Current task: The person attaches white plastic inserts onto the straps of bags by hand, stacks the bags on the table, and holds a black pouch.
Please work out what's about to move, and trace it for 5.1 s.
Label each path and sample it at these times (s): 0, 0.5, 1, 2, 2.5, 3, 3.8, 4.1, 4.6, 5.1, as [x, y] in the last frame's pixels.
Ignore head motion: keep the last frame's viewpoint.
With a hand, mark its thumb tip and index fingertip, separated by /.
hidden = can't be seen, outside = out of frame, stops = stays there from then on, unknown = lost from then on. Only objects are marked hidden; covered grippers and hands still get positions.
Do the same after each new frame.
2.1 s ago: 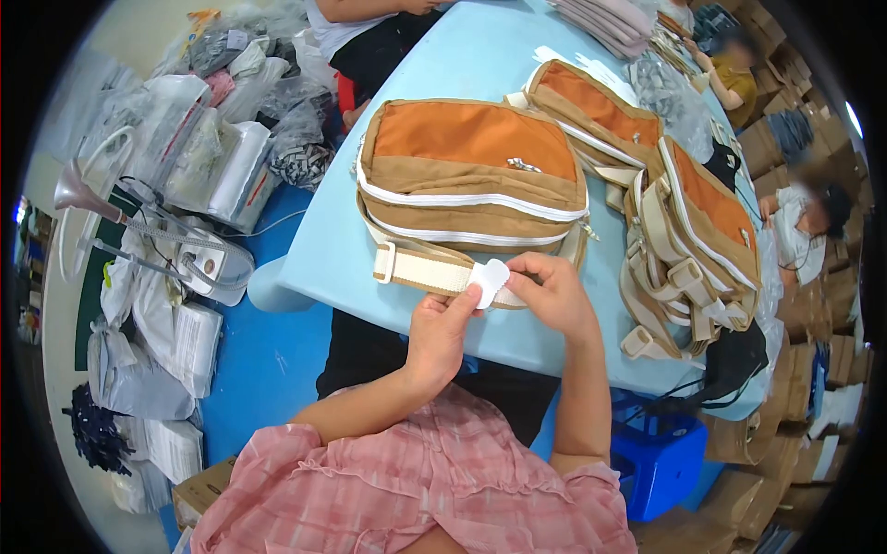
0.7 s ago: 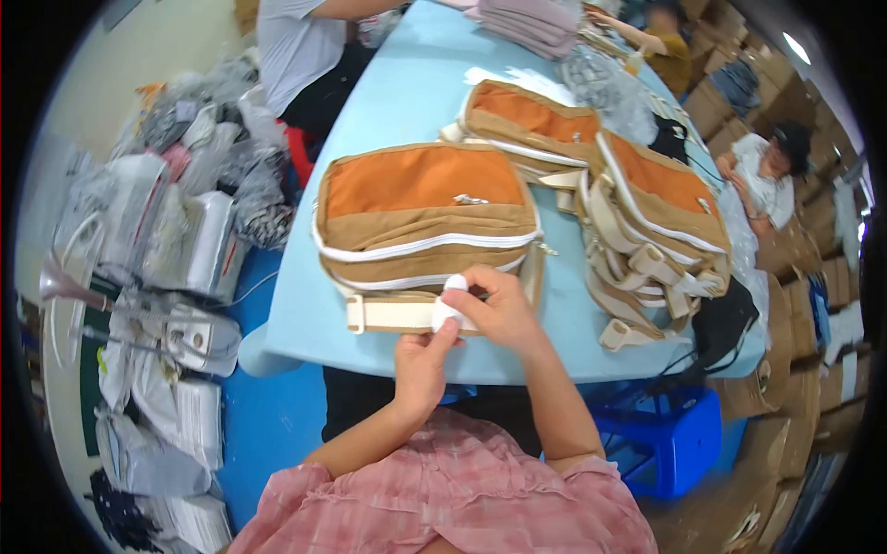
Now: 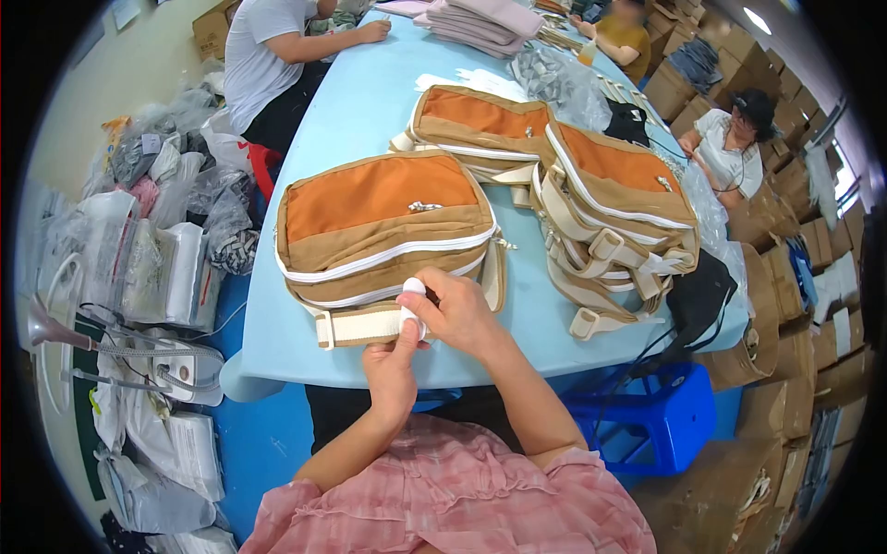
white plastic insert: [412, 306] [418, 313] [413, 318] [413, 327] [411, 324] [418, 326] [427, 326] [418, 329] [426, 325] [430, 320]
left hand: [410, 322]/[411, 313] [413, 321]/[418, 315] [415, 376]/[421, 369] [409, 314]/[404, 313] [409, 311]/[409, 307] [413, 319]/[411, 314] [412, 332]/[409, 315] [412, 346]/[411, 321] [411, 346]/[411, 319] [419, 328]/[416, 310]
right hand: [402, 301]/[415, 294] [408, 286]/[417, 288] [430, 319]/[435, 307] [432, 339]/[433, 324] [426, 340]/[418, 321] [427, 341]/[429, 331] [434, 343]/[436, 335] [429, 343]/[426, 334] [430, 337]/[440, 333] [443, 326]/[446, 322]

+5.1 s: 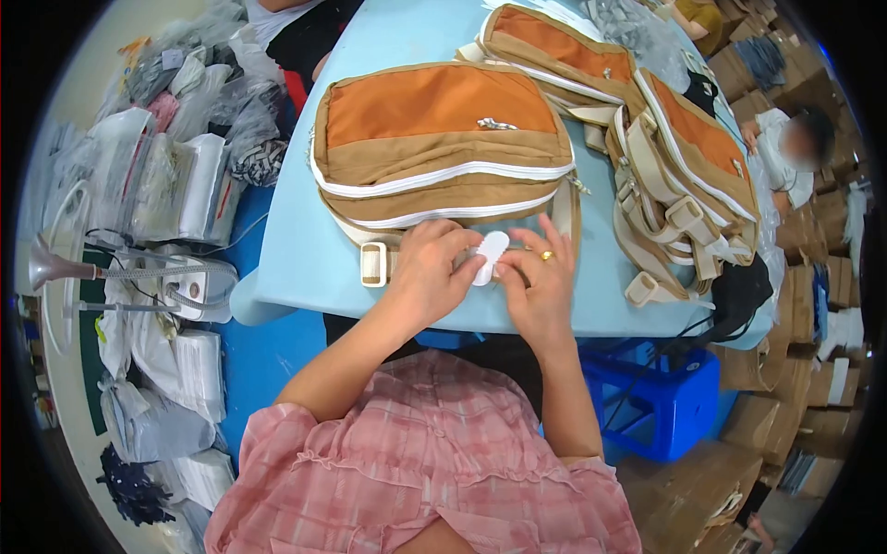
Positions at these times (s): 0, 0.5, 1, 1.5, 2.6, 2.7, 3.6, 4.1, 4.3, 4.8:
white plastic insert: [489, 256] [480, 258] [472, 270] [472, 274] [475, 278] [472, 267] [440, 226] [465, 238] [458, 230] [458, 230]
left hand: [473, 263]/[474, 242] [475, 258]/[470, 249] [470, 266]/[468, 260] [468, 292]/[477, 286] [456, 288]/[473, 279] [466, 288]/[474, 271] [440, 243]/[434, 207] [457, 215]/[470, 189] [600, 199]/[593, 178] [658, 146]/[636, 173]
right hand: [503, 265]/[507, 261] [488, 283]/[492, 286] [486, 283]/[491, 290] [488, 282]/[490, 284] [493, 275]/[500, 273] [490, 273]/[498, 268] [678, 303]/[685, 294] [719, 321]/[716, 315] [734, 276]/[710, 280] [736, 257]/[705, 238]

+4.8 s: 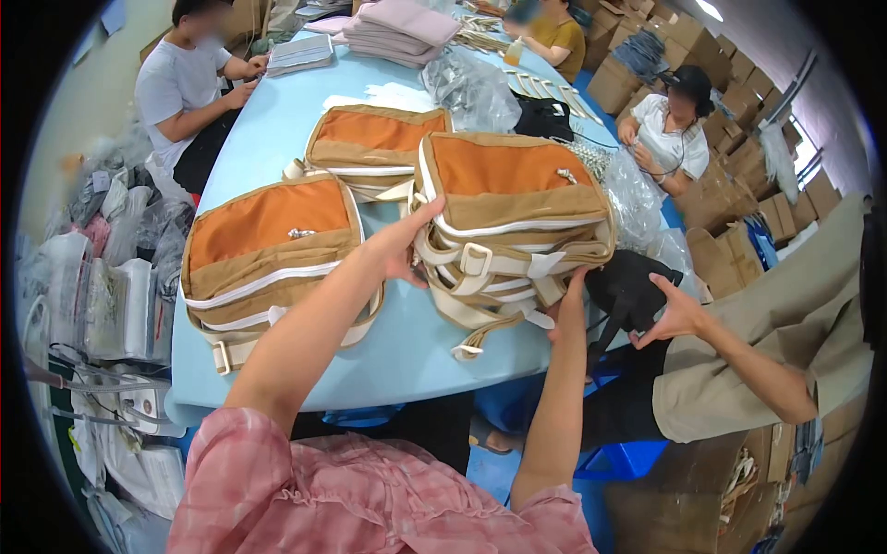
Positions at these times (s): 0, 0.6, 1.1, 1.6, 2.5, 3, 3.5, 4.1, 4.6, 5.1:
stack of orange and tan bags: [510, 215] [487, 188] [228, 87] [259, 136] [267, 138] stops
black pouch: [635, 288] [635, 288] [635, 288] [635, 288] [672, 400] [655, 339] [570, 301] [495, 261] [492, 263] [487, 257]
left hand: [442, 198]/[450, 228] [395, 210]/[411, 206] [144, 107]/[162, 106] [188, 154]/[209, 153] [477, 180]/[480, 164] [642, 319]/[632, 333] [548, 297]/[546, 298] [447, 246]/[441, 247] [444, 257]/[419, 230] [366, 296]/[357, 216]
right hand: [588, 264]/[558, 258] [566, 274]/[548, 253] [259, 108]/[271, 113] [332, 157]/[355, 139] [725, 432]/[721, 454] [730, 395]/[712, 379] [621, 305]/[626, 304] [547, 291]/[550, 289] [565, 262]/[571, 261] [539, 282]/[552, 269]

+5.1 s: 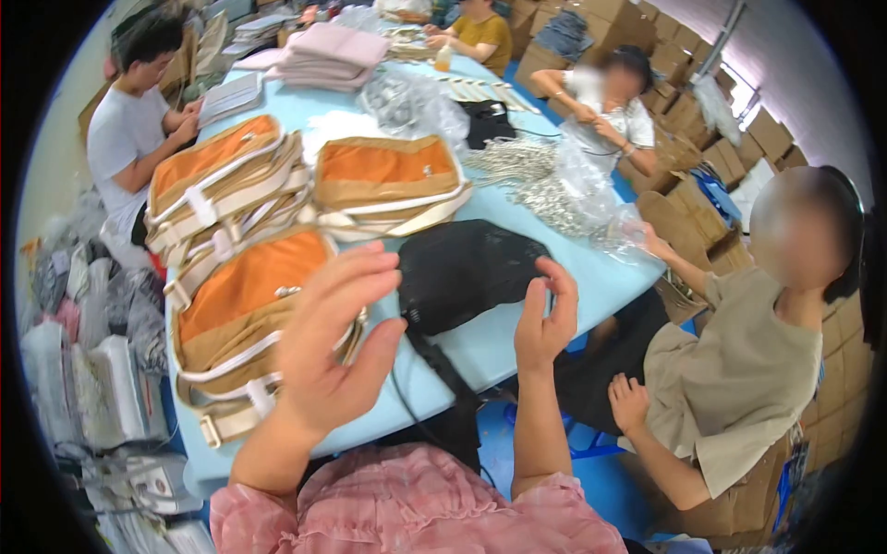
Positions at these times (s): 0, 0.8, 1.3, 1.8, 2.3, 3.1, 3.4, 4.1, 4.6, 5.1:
orange and tan bag: [249, 310] [249, 310] [256, 328] [246, 337] [243, 343] [248, 338] [252, 335] stops
white plastic insert: [261, 400] [261, 400] [261, 400] [261, 400] [261, 400] [263, 418] [267, 408] stops
left hand: [397, 339]/[379, 269] [55, 333]/[37, 257] [172, 342]/[184, 344] [229, 383]/[224, 369] [247, 425]/[237, 418] [280, 423]/[257, 401] [280, 415]/[269, 406] [282, 426]/[270, 412] stops
right hand: [529, 285]/[537, 270] [358, 318]/[357, 314] [324, 291]/[350, 271] [310, 352]/[297, 341] [296, 414]/[288, 402] [275, 412]/[273, 412] [283, 410]/[277, 406] [286, 414]/[277, 412] [281, 415]/[280, 410] [290, 417]/[286, 409]

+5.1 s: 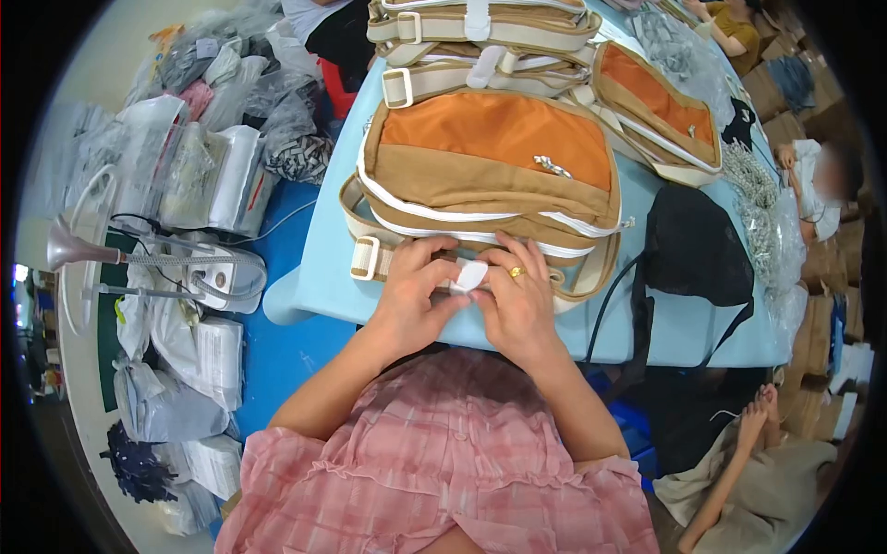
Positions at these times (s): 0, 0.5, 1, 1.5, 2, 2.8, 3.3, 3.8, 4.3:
orange and tan bag: [489, 176] [494, 173] [495, 175] [500, 170] [502, 168] stops
white plastic insert: [470, 276] [469, 280] [470, 297] [477, 269] [489, 272] [505, 287] hidden hidden hidden
black pouch: [697, 247] [697, 247] [697, 247] [697, 247] [697, 247] [755, 219] [739, 249] [708, 249] [699, 252]
left hand: [462, 297]/[461, 277] [461, 304]/[462, 293] [450, 312]/[473, 300] [475, 287]/[470, 275] [475, 291]/[472, 267] [490, 280]/[498, 249] [738, 179]/[710, 176] [737, 201]/[713, 222] [733, 221]/[715, 229]
right hand: [479, 293]/[483, 282] [482, 288]/[484, 261] [488, 286]/[487, 267] [485, 282]/[490, 263] [493, 270]/[496, 243] [823, 291]/[828, 321] [795, 303]/[774, 309] [809, 347]/[804, 313] [773, 304]/[758, 302]

